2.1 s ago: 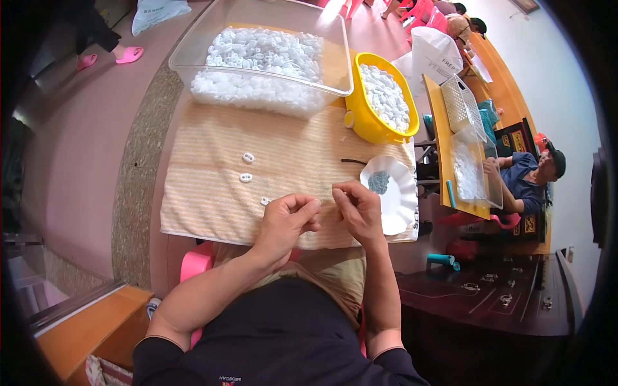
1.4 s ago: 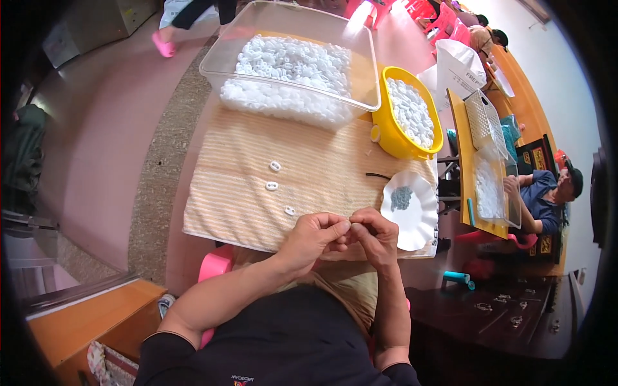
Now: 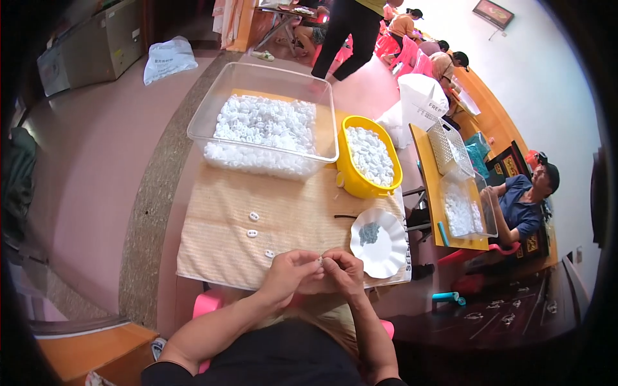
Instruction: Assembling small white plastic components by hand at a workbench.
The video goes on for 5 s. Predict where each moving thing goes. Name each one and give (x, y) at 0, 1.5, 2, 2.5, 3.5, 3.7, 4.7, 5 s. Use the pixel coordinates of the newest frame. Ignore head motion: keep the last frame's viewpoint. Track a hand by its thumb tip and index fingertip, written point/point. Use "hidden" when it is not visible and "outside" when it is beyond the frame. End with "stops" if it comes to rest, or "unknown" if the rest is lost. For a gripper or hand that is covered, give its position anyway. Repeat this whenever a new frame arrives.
white oval plastic housing: (254, 216) (254, 216) (254, 216) (254, 216) (254, 216) (254, 216) (254, 214) (272, 215)
right hand: (326, 259)/(323, 259) (327, 262)/(325, 262) (327, 264)/(325, 263) (325, 263)/(323, 264) (332, 265)/(331, 264) (340, 259)/(338, 259) (259, 218)/(259, 212) (274, 220)/(273, 213)

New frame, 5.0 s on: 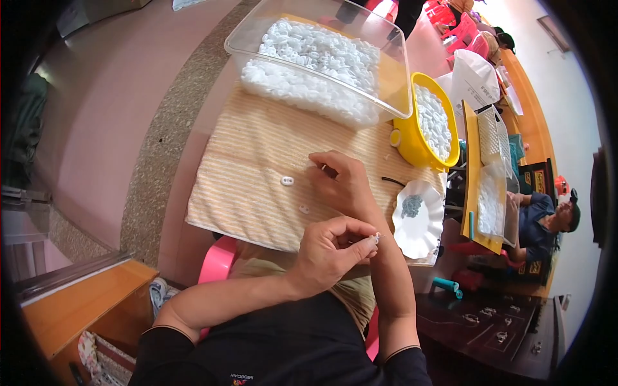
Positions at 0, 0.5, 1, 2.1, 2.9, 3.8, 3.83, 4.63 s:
small white plastic insert: (377, 237) (366, 222) (362, 220) (359, 219) (356, 222) (356, 225) (356, 225) hidden
white oval plastic housing: (318, 165) (360, 199) (365, 222) stops
left hand: (373, 241)/(376, 234) (361, 226)/(363, 219) (357, 223)/(359, 216) (354, 221)/(355, 214) (354, 223)/(356, 218) stops
right hand: (316, 171)/(316, 161) (361, 200)/(359, 193) (366, 222)/(362, 217) (360, 229)/(361, 213) (364, 229)/(365, 211) (365, 231)/(365, 216) stops

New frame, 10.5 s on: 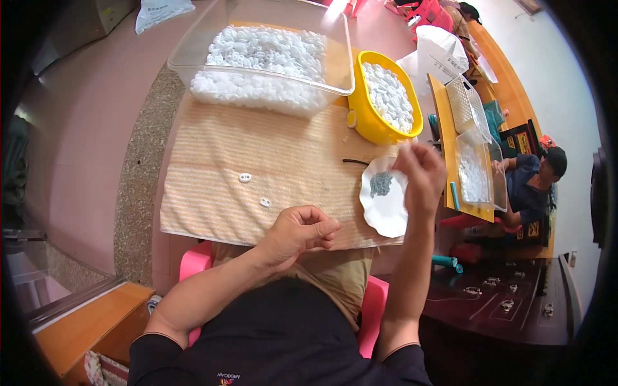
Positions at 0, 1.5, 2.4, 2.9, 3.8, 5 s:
white scalloped dish of springs: (387, 196) (396, 195) (404, 196) (404, 196) (404, 196) (408, 199)
white oval plastic housing: hidden (365, 186) (367, 177) (347, 178) (303, 180) (303, 180)
left hand: (334, 223)/(332, 228) (352, 272)/(346, 270) (350, 267)/(345, 264) (349, 266)/(343, 265) (349, 264)/(343, 263) (348, 260)/(342, 260)
right hand: (401, 148)/(401, 145) (388, 229)/(385, 220) (375, 196)/(371, 184) (346, 195)/(338, 182) (370, 180)/(368, 175) (401, 231)/(399, 228)

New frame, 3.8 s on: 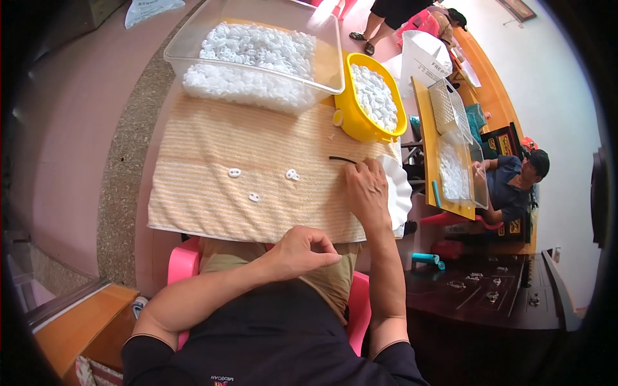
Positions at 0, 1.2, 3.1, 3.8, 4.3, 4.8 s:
white scalloped dish of springs: (392, 192) (391, 195) (375, 193) stops
small white plastic insert: (295, 178) (295, 178) (295, 178) hidden hidden (313, 200)
left hand: (336, 258)/(330, 257) (335, 253)/(329, 254) (327, 228)/(321, 232) (326, 222)/(319, 225) (323, 219)/(317, 224) (309, 202)/(310, 205)
right hand: (354, 176)/(352, 171) (384, 225)/(382, 222) (307, 186)/(307, 176) (304, 182)/(293, 171) (303, 186)/(297, 176) (316, 204)/(317, 196)

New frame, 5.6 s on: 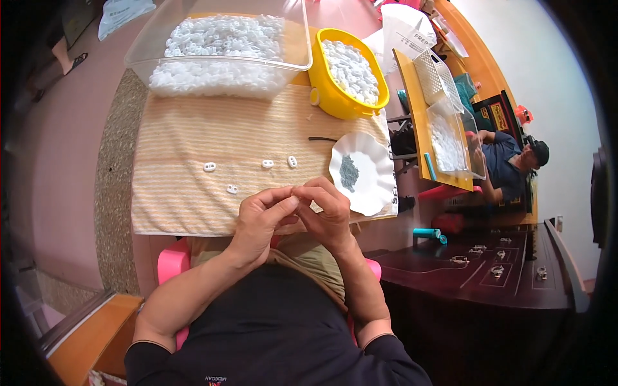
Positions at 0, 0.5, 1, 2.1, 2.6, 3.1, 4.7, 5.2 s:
right hand: (296, 201)/(299, 189) (343, 193)/(346, 183) (360, 183)/(362, 176) (360, 184)/(360, 177) (361, 186)/(359, 180) (343, 193)/(341, 188) (311, 202)/(306, 201) (311, 203)/(307, 203)

